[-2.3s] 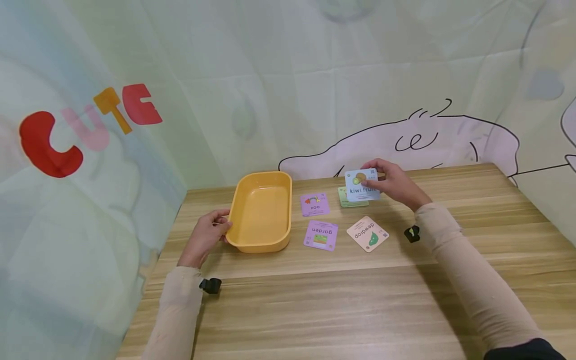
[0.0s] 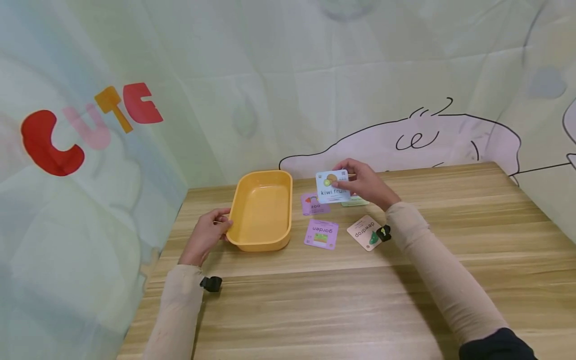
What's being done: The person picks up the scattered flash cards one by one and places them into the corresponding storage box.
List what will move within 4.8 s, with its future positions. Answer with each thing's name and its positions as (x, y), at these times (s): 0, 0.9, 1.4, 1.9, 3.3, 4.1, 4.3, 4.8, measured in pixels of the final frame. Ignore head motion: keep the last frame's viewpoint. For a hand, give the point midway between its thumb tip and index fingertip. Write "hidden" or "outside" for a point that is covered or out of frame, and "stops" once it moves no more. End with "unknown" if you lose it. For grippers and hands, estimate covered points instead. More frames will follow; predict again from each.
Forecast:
blue kiwi fruit flash card: (333, 187) (318, 187) (308, 188) (298, 190) (271, 196) (262, 202) stops
right hand: (321, 178) (306, 179) (296, 180) (287, 182) (263, 191) (254, 198) stops

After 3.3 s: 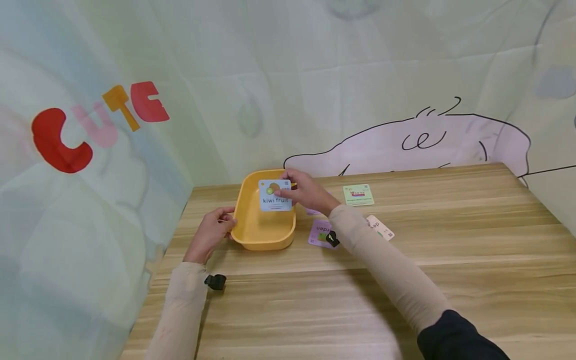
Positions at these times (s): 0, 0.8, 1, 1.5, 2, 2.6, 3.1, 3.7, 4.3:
blue kiwi fruit flash card: (275, 195) (266, 201) (266, 200) (267, 199) (267, 200) (269, 204) (269, 205) (269, 207) (270, 211)

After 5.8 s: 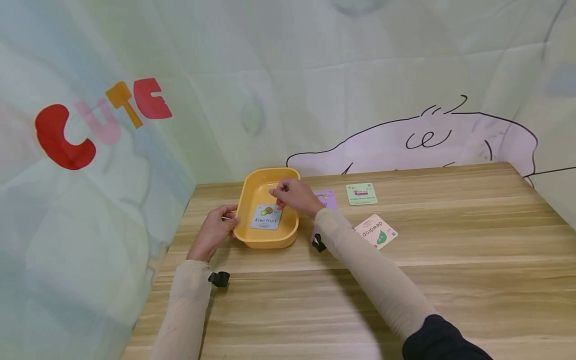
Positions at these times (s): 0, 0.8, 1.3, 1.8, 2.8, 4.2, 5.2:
right hand: (264, 195) (258, 209) (260, 214) (270, 206) (309, 202) (351, 221) (360, 227)

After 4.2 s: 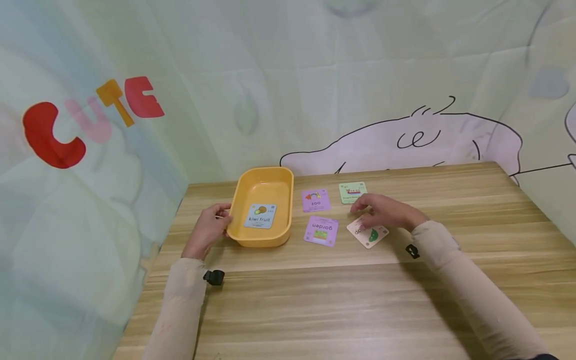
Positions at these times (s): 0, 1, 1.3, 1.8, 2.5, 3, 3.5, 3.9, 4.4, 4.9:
peach dewdrop flash card: (367, 230) (370, 230) (370, 230) (370, 229) (372, 230) (371, 227) (372, 225) (371, 221) (371, 216) (370, 209)
right hand: (344, 219) (352, 225) (353, 225) (355, 224) (356, 224) (354, 220) (353, 218) (353, 214) (353, 208) (354, 202)

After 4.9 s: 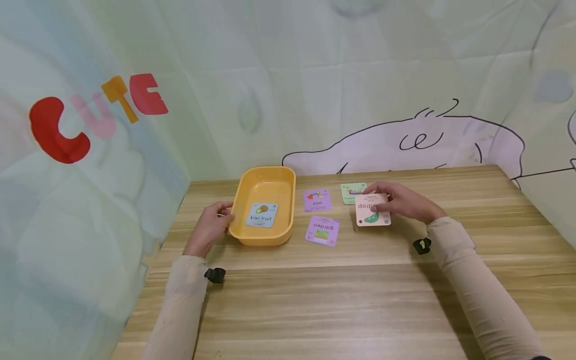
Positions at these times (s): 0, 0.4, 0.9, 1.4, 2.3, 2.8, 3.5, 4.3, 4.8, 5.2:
peach dewdrop flash card: (373, 210) (372, 206) (370, 202) stops
right hand: (356, 202) (356, 197) (354, 193) (354, 192) (352, 188) stops

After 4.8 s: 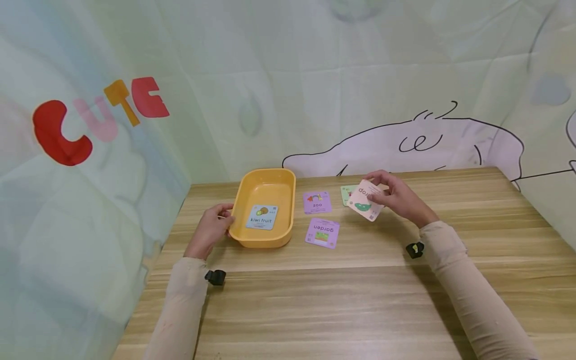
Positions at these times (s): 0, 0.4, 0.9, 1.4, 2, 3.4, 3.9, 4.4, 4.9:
peach dewdrop flash card: (367, 200) (367, 201) (366, 202) (365, 194) (362, 189) (362, 184) (361, 182) (359, 181) (355, 181)
right hand: (354, 190) (355, 188) (358, 188) (360, 180) (359, 178) (359, 181) stops

